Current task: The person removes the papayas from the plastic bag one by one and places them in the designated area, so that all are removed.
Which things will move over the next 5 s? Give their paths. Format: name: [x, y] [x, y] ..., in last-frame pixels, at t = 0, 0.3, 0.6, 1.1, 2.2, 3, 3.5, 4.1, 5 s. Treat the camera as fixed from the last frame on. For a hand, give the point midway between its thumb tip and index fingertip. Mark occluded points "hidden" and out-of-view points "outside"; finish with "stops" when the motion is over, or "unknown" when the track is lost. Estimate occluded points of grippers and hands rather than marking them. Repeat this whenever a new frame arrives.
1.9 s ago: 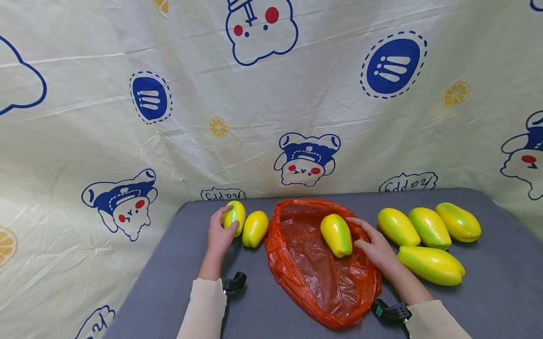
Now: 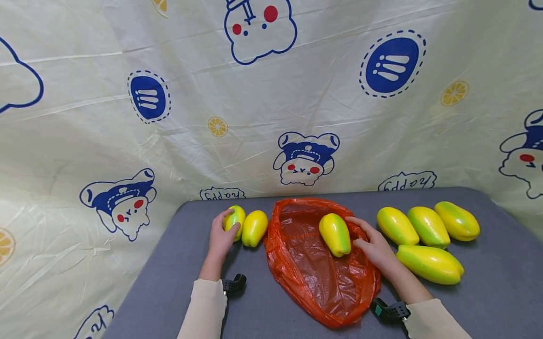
left hand: [246, 216] [245, 214] [243, 213] [241, 210] [252, 200] [267, 201] [279, 204] [283, 205] [298, 213]

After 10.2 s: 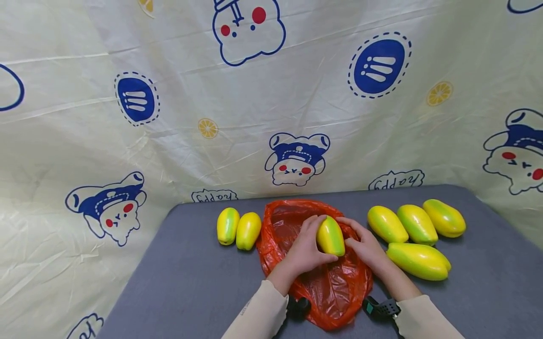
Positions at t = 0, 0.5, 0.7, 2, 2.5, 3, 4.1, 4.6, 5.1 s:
yellow-green papaya: [331, 236] [328, 238] [324, 239] [307, 245] [297, 247] [281, 252] [260, 260] [258, 262] [256, 264]
left hand: [341, 234] [339, 235] [335, 236] [318, 244] [308, 245] [293, 251] [272, 258] [270, 260] [269, 262]

